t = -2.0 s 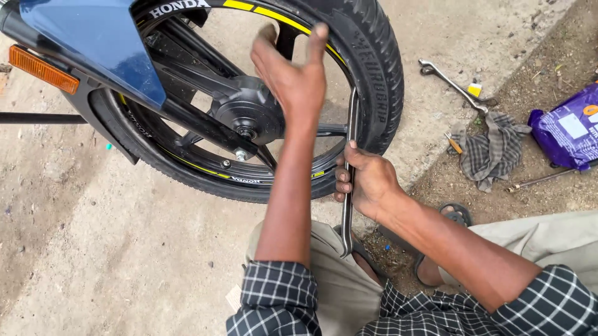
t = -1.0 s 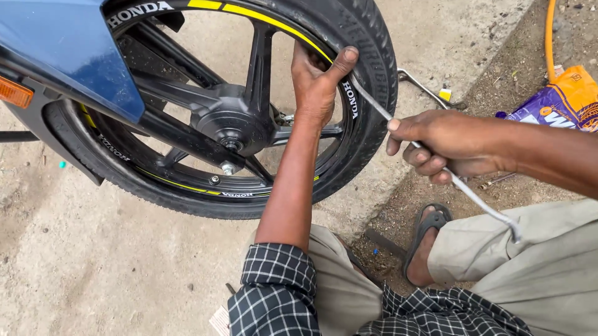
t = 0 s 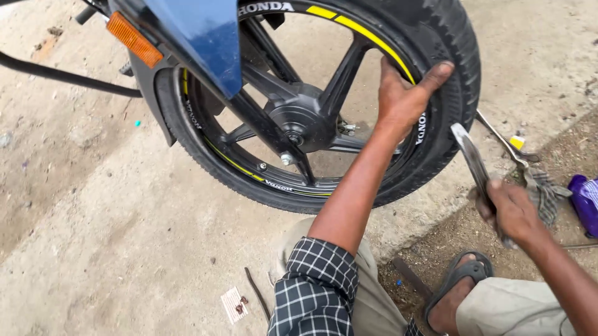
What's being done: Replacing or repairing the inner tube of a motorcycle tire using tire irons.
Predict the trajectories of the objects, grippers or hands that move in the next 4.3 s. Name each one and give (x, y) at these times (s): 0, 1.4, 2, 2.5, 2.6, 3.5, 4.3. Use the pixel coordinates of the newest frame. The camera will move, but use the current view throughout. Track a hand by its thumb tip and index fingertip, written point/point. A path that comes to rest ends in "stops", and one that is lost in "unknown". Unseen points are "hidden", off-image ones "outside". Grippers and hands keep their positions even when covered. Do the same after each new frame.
steel tire iron: (481, 182) (500, 245) (489, 246) (492, 248) (485, 240) (503, 201) (418, 207)
motorcycle wheel with black tire: (301, 117) (318, 112) (311, 116) (317, 116) (314, 118) (324, 104) (329, 105)
left hand: (455, 70)/(404, 49) (473, 77)/(426, 52) (467, 86)/(416, 53) (461, 85)/(422, 57) (462, 87)/(427, 60) (423, 50)/(400, 35) (438, 85)/(434, 80)
right hand: (498, 181)/(478, 200) (489, 234)/(484, 233) (483, 235)/(478, 235) (486, 235)/(479, 226) (478, 239)/(472, 230) (493, 201)/(491, 196) (414, 213)/(407, 227)

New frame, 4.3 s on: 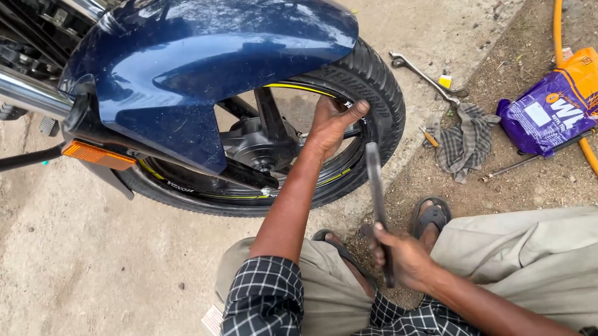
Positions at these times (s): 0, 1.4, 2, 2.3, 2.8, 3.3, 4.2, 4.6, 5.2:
steel tire iron: (380, 215) (389, 208) (432, 153) (415, 157) (393, 205) (356, 165) (352, 215) (411, 182) (394, 198)
motorcycle wheel with black tire: (263, 142) (269, 146) (274, 147) (273, 145) (261, 141) (265, 147) (258, 152) (258, 158) (257, 161)
left hand: (366, 106)/(361, 90) (385, 130)/(361, 103) (392, 120)/(360, 97) (387, 115)/(360, 97) (368, 132)/(344, 124) (353, 180)/(348, 179) (374, 161)/(342, 135) (369, 159)/(336, 137) (378, 153)/(339, 144)
right hand: (379, 221)/(376, 237) (390, 196)/(377, 226) (436, 155)/(438, 150) (420, 160)/(419, 165) (405, 232)/(402, 235) (323, 215)/(315, 216) (352, 230)/(344, 247) (421, 193)/(433, 198) (406, 212)/(405, 213)

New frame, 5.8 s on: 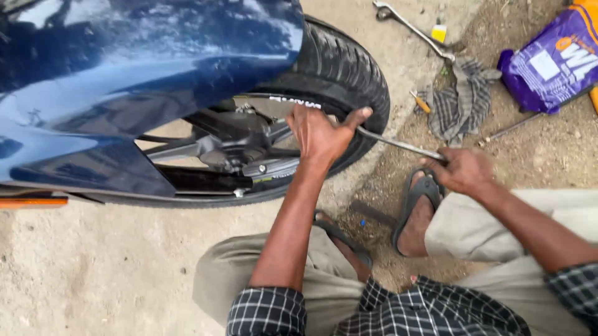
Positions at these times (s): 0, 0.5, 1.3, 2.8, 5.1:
steel tire iron: (413, 149) (390, 174) (409, 198) (334, 179) outside
motorcycle wheel with black tire: (235, 138) (235, 152) (234, 166) (238, 150) (246, 155)
left hand: (371, 126)/(329, 136) (363, 127)/(324, 141) (225, 107)/(211, 87) (196, 76)/(206, 65) (384, 148)/(357, 122)
right hand: (424, 167)/(440, 166) (399, 184)/(409, 184) (471, 271)/(461, 225) (386, 228)/(375, 188) outside

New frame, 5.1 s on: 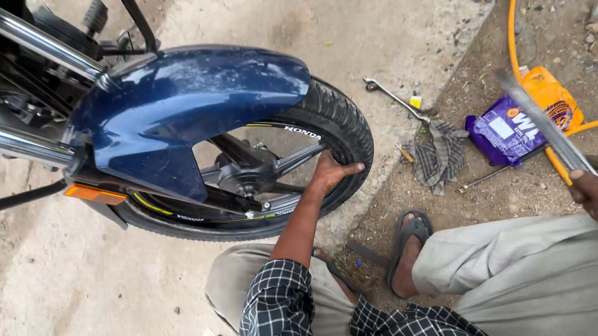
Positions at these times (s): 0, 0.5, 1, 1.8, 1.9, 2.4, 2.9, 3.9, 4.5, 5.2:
steel tire iron: (553, 135) (547, 156) (539, 179) (338, 195) (333, 194) (346, 203) (393, 154) (342, 173) (369, 192) (403, 155)
motorcycle wheel with black tire: (248, 171) (245, 159) (247, 169) (246, 166) (248, 167) (247, 164) (246, 162) (250, 167) (244, 162) (249, 157)
left hand: (364, 165)/(342, 146) (343, 151)/(329, 126) (325, 132)/(310, 110) (335, 137)/(331, 117) (336, 142)/(332, 120) (350, 146)/(338, 118) (346, 132)/(329, 117) (343, 176)/(333, 167) (358, 159)/(325, 142) (349, 130)/(328, 130)

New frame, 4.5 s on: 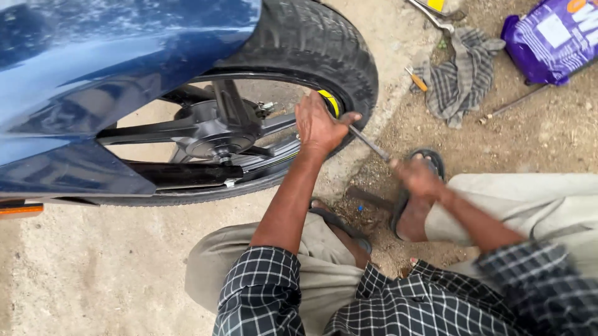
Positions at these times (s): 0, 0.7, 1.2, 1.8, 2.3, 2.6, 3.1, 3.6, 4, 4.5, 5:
steel tire iron: (378, 151) (425, 107) (395, 136) (294, 199) (338, 175) (358, 164) (339, 112) (324, 179) (382, 149) (370, 171) (332, 187)
motorcycle wheel with black tire: (222, 129) (223, 128) (217, 135) (226, 135) (224, 131) (208, 132) (208, 132) (201, 141) (203, 138) (217, 138) (219, 137)
left hand: (365, 118)/(321, 96) (352, 86)/(323, 85) (295, 52)/(266, 36) (120, 72)/(128, 53) (140, 63)/(147, 45) (298, 100)/(288, 105) (324, 127)/(326, 124) (353, 114)/(313, 63) (350, 103)/(317, 77) (357, 104)/(323, 74) (366, 122)/(336, 70)
right hand: (392, 164)/(404, 177) (449, 127)/(469, 117) (415, 163)/(422, 165) (307, 226)/(288, 200) (360, 223)/(343, 201) (374, 202)/(370, 188) (321, 179)/(317, 177) (318, 191)/(310, 208) (407, 168)/(418, 193) (386, 196)/(385, 198) (310, 208)/(313, 217)

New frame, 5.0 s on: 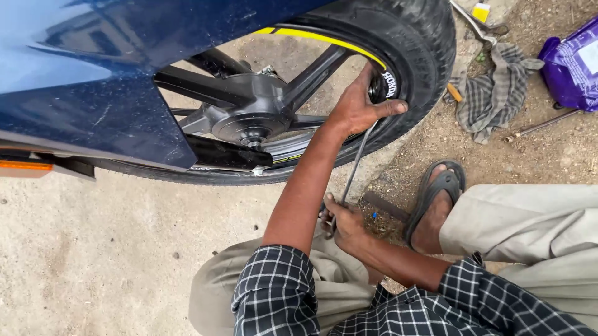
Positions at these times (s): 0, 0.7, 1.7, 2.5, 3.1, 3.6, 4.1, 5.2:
steel tire iron: (351, 179) hidden (364, 185) (409, 152) (411, 163) (562, 100) (399, 171) (308, 140)
motorcycle wheel with black tire: (252, 110) (258, 114) (239, 117) (249, 116) (242, 123) (230, 115) (224, 122) (228, 111)
left hand: (408, 112)/(377, 57) (409, 128)/(381, 64) (394, 127)/(362, 67) (403, 115)/(369, 80) (397, 117)/(358, 78) (394, 117)/(358, 69) (396, 90)/(354, 49) (403, 42)/(345, 36)
right hand: (327, 198)/(329, 208) (295, 186)/(296, 191) (341, 210)/(347, 222) (414, 166)/(430, 171) (427, 176)/(440, 165) outside/(593, 129) (457, 247)/(457, 200) (348, 201)/(341, 156)

